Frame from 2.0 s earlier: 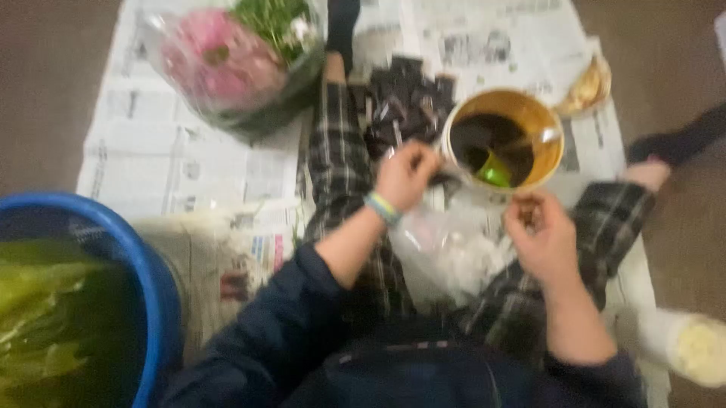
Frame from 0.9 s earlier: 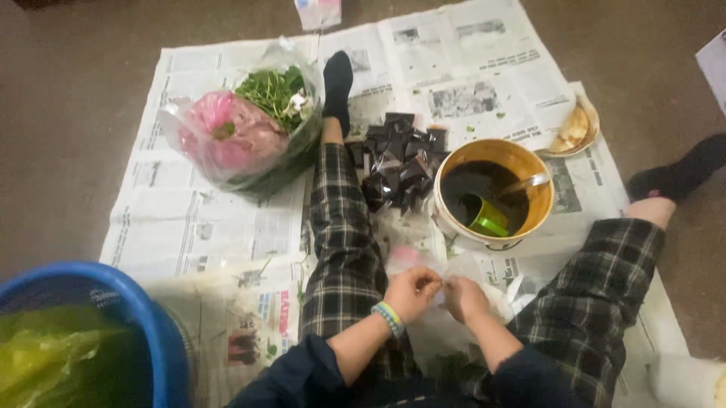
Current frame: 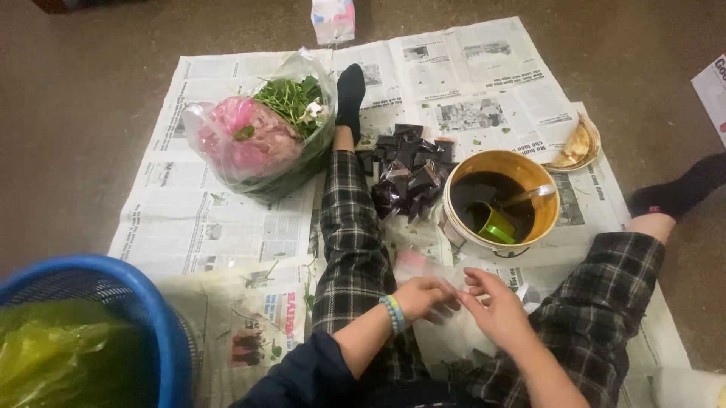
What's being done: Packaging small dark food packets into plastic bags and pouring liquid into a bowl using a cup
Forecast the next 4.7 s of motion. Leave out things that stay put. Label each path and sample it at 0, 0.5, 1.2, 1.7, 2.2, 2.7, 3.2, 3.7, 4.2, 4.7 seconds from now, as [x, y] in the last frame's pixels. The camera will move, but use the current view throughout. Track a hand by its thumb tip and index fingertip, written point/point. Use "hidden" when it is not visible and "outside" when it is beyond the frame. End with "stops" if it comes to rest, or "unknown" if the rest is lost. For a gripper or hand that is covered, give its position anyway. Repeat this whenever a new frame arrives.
green plastic cup: [492, 223] [492, 223] [492, 223] [492, 223] [492, 223] [492, 223] [492, 223] [471, 216] [474, 210] [505, 168]
small zip sauce packet: [459, 289] [459, 285] [450, 293] [454, 301] [456, 297] [461, 300] [453, 252] [445, 234] [454, 216] [460, 203]
left hand: [444, 295]/[456, 297] [456, 277]/[444, 287] [452, 285]/[450, 290] [451, 298]/[452, 309] [451, 305]/[444, 308] [451, 319]/[451, 312] [454, 264]/[448, 261] [442, 244]/[438, 240] [450, 225]/[448, 220] [456, 215]/[451, 209]
right hand: [461, 298]/[465, 271] [466, 292]/[463, 278] [451, 302]/[452, 286] [458, 312]/[453, 301] [463, 305]/[462, 291] [469, 308]/[464, 293] [498, 240]/[510, 230] [477, 234]/[489, 228] [479, 211]/[482, 210] [532, 187]/[539, 178]

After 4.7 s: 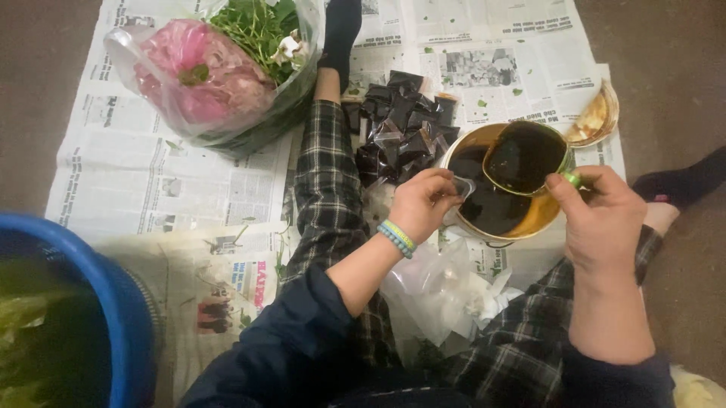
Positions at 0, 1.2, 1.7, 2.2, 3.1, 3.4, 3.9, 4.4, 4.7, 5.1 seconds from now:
green plastic cup: [525, 159] [520, 163] [491, 204] stops
small zip sauce packet: [462, 189] [452, 193] [454, 197] [461, 225] [473, 247] [473, 252] [480, 242] [474, 245] [449, 200] [444, 198]
left hand: [455, 203]/[451, 196] [447, 208]/[444, 200] [448, 208]/[446, 203] [446, 215]/[456, 189] [471, 242]/[471, 238] [478, 248]/[481, 245] [469, 249]/[481, 241] [463, 235]/[472, 234] [433, 190]/[440, 189] [433, 188]/[435, 188]
right hand: [553, 183]/[563, 175] [544, 186]/[548, 180] [471, 204]/[484, 174] [468, 239]/[466, 233] [484, 261]/[497, 224] [486, 260]/[497, 223] [485, 248]/[503, 220] [484, 247]/[505, 219] [508, 258]/[526, 236] [518, 246]/[535, 226]

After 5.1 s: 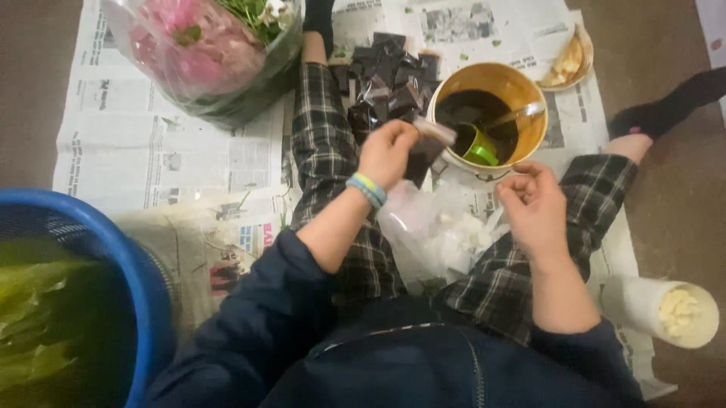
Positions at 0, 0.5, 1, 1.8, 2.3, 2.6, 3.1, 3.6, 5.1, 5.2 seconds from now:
crumpled white tissue: [470, 239] [472, 248] [467, 241] [433, 261] [392, 226] [385, 263] [370, 249] [364, 276] [509, 208] [509, 208]
clear plastic bag of empty pouches: [417, 227] [417, 227] [426, 218] [400, 215] [400, 215] [400, 215] [400, 215] [400, 215] [407, 234] [415, 233]
left hand: [415, 136]/[418, 137] [427, 159]/[415, 154] [440, 219]/[435, 217] [432, 200]/[453, 220] [371, 181]/[398, 202] [404, 229]/[420, 236] [381, 211]/[382, 227] [382, 238]/[390, 253] [420, 224]/[414, 207] [427, 227]/[420, 203]
right hand: [501, 187]/[516, 166] [466, 247]/[465, 234] [459, 243]/[466, 213] [423, 246]/[430, 227] [411, 250]/[414, 242] [408, 266]/[396, 256] [384, 246]/[383, 239] [370, 251]/[369, 240] [466, 233]/[469, 217] [464, 222]/[464, 200]

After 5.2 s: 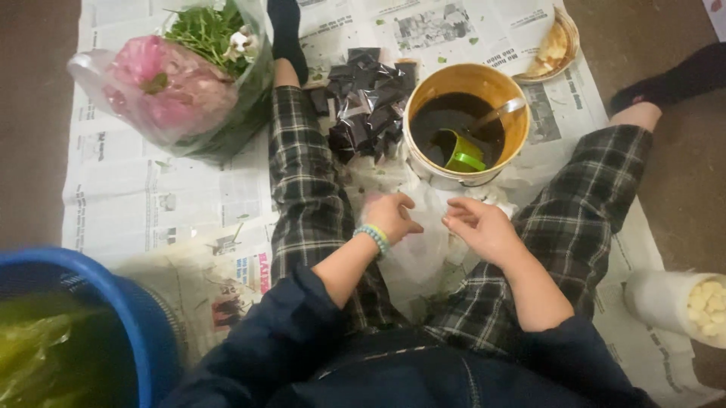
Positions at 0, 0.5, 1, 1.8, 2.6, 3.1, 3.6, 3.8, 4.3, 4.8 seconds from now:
green plastic cup: [459, 152] [459, 152] [459, 152] [459, 152] [459, 152] [459, 152] [451, 150] [460, 154] [453, 121] [476, 83]
small zip sauce packet: hidden [435, 213] [427, 200] [423, 220] [429, 231] [438, 208] [416, 164] [413, 155] [422, 142] [430, 129]
left hand: [418, 233]/[410, 209] [430, 225]/[427, 220] [405, 194]/[386, 194] [420, 214]/[420, 212] [424, 234]/[412, 239] [421, 234]/[433, 212] [416, 173]/[405, 170] [413, 166]/[404, 163] [417, 153]/[413, 152] [420, 141]/[422, 132]
right hand: [451, 224]/[450, 202] [441, 198]/[439, 191] [433, 209]/[436, 205] [429, 230]/[426, 211] [432, 233]/[434, 219] [446, 220]/[444, 203] [469, 158]/[474, 142] [475, 168]/[481, 159] [472, 133]/[484, 130] [506, 107]/[516, 95]

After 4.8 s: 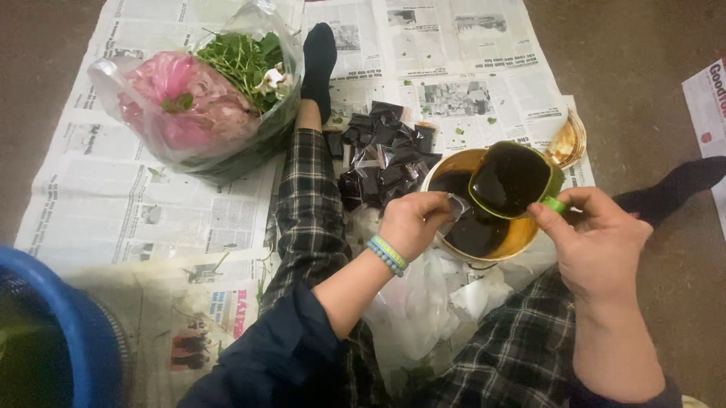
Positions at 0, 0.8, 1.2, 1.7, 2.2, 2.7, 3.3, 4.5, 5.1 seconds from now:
green plastic cup: [514, 180] [528, 173] [481, 206] [480, 238] stops
small zip sauce packet: [456, 209] [449, 208] [446, 209] [456, 236] [457, 297] [461, 289] [460, 293] [444, 196] [395, 212]
clear plastic bag of empty pouches: [414, 304] [414, 304] [414, 304] [414, 304] [414, 304] [414, 304] [414, 304] [414, 304] [397, 313]
left hand: [444, 217]/[447, 209] [443, 216]/[442, 211] [447, 213]/[442, 212] [452, 233]/[452, 232] [442, 271]/[451, 257] [443, 280]/[441, 278] [460, 291]/[452, 286] [427, 174]/[421, 181] [406, 266]/[405, 267]
right hand: [538, 210]/[551, 202] [571, 207]/[579, 200] [487, 227]/[498, 221] [454, 261]/[456, 228] [466, 304]/[461, 293] [470, 308]/[478, 284] [463, 304]/[468, 273] [495, 245]/[507, 227] [405, 305]/[410, 280]

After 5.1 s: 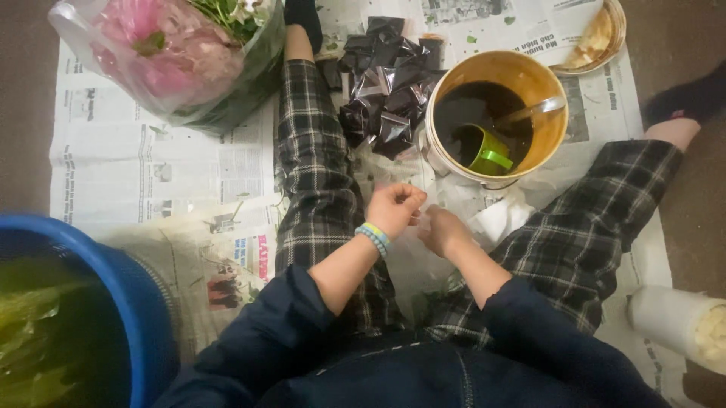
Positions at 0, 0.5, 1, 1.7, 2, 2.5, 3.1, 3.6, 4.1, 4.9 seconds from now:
green plastic cup: [484, 150] [484, 150] [484, 150] [484, 150] [484, 150] [484, 150] [484, 150] [484, 150] [496, 137] [488, 102]
small zip sauce packet: hidden [438, 208] [446, 204] [457, 196] [456, 201] [457, 208] [458, 200] [467, 195] [448, 147] [455, 128]
left hand: [420, 195]/[419, 197] [447, 218]/[442, 192] [437, 208]/[427, 165] [452, 185]/[451, 190] [447, 193]/[449, 195] [453, 206]/[448, 207] [453, 212]/[452, 215] [443, 215]/[449, 215] [444, 156]/[438, 151] [448, 139]/[447, 134]
right hand: [423, 237]/[427, 214] [452, 209]/[450, 208] [449, 216]/[451, 210] [456, 201]/[467, 177] [451, 205]/[464, 186] [468, 213]/[462, 200] [458, 209]/[456, 190] [478, 204]/[477, 188] [524, 148]/[529, 128] [507, 113]/[516, 119]

